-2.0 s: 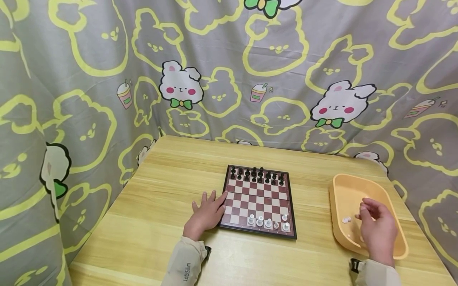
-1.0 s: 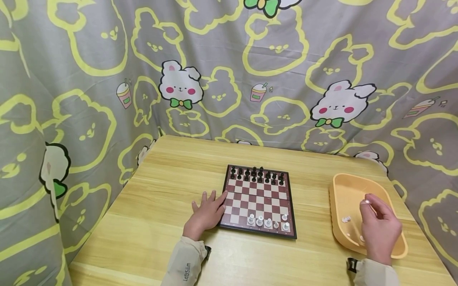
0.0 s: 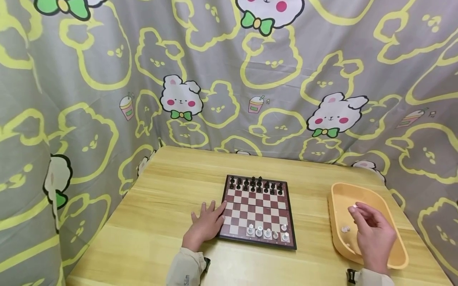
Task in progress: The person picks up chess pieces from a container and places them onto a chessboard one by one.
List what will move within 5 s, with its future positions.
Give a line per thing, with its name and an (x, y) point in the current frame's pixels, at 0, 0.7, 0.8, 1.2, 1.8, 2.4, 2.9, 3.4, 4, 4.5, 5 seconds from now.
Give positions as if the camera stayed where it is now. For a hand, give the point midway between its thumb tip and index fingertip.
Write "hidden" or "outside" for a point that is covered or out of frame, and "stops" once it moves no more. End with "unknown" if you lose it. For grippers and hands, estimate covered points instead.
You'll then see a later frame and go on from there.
white pawn: (355, 207) (353, 205) (349, 205) (329, 203) (286, 219) (278, 224) stops
right hand: (357, 207) (355, 205) (352, 204) (331, 204) (291, 216) (281, 223) (278, 226) (277, 227) (278, 221) (346, 209) (349, 231)

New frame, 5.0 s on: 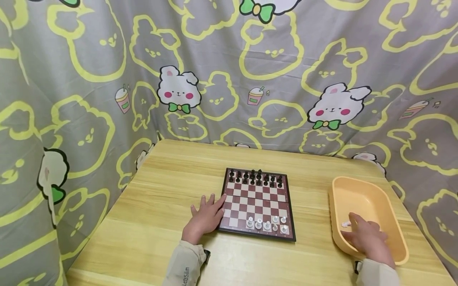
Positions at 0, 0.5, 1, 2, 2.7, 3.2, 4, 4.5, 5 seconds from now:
white knight: (346, 224) (347, 224) (343, 228) (373, 205) (396, 205) (401, 211) (402, 208) (370, 198) (281, 184)
right hand: (349, 224) (348, 226) (345, 232) (377, 205) (404, 205) (411, 209) (414, 208) (379, 197) (288, 183)

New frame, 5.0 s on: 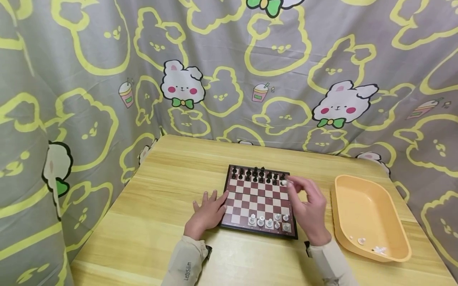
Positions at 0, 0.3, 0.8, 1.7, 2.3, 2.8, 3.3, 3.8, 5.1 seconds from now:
white knight: (285, 183) (272, 158) (242, 174) (235, 216) stops
right hand: (292, 182) (274, 157) (241, 174) (236, 214) (234, 218) (233, 219) (245, 206) (351, 206) (368, 233)

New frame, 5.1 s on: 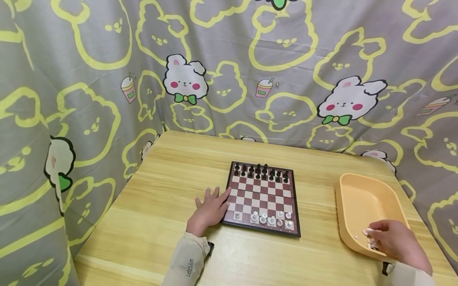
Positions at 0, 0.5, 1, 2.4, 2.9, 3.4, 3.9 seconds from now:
white bishop: (369, 231) (376, 215) (399, 198) (330, 189) (314, 177) (293, 163) (263, 168)
right hand: (372, 233) (382, 213) (407, 196) (334, 189) (317, 178) (295, 163) (263, 169)

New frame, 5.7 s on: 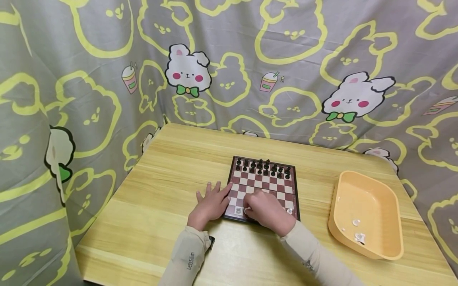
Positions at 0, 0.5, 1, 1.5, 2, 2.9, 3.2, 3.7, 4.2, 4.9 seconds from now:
white pawn: hidden hidden hidden hidden hidden (363, 208) (378, 200) (378, 198) (356, 189) (322, 173)
right hand: (247, 211) (247, 211) (253, 205) (335, 196) (352, 230) (366, 210) (382, 201) (386, 199) (364, 191) (327, 176)

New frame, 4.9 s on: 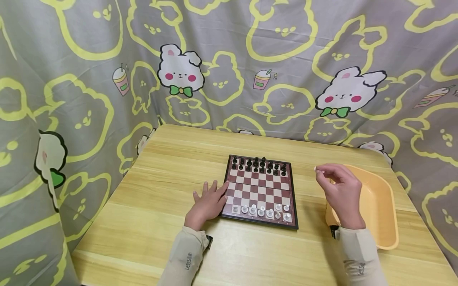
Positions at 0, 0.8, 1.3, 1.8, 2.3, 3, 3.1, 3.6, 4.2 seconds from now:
white pawn: (316, 169) (273, 179) (268, 198) (268, 205) stops
right hand: (321, 172) (277, 181) (269, 196) (268, 206) (269, 208) (269, 206) (272, 202) (330, 191) (350, 221)

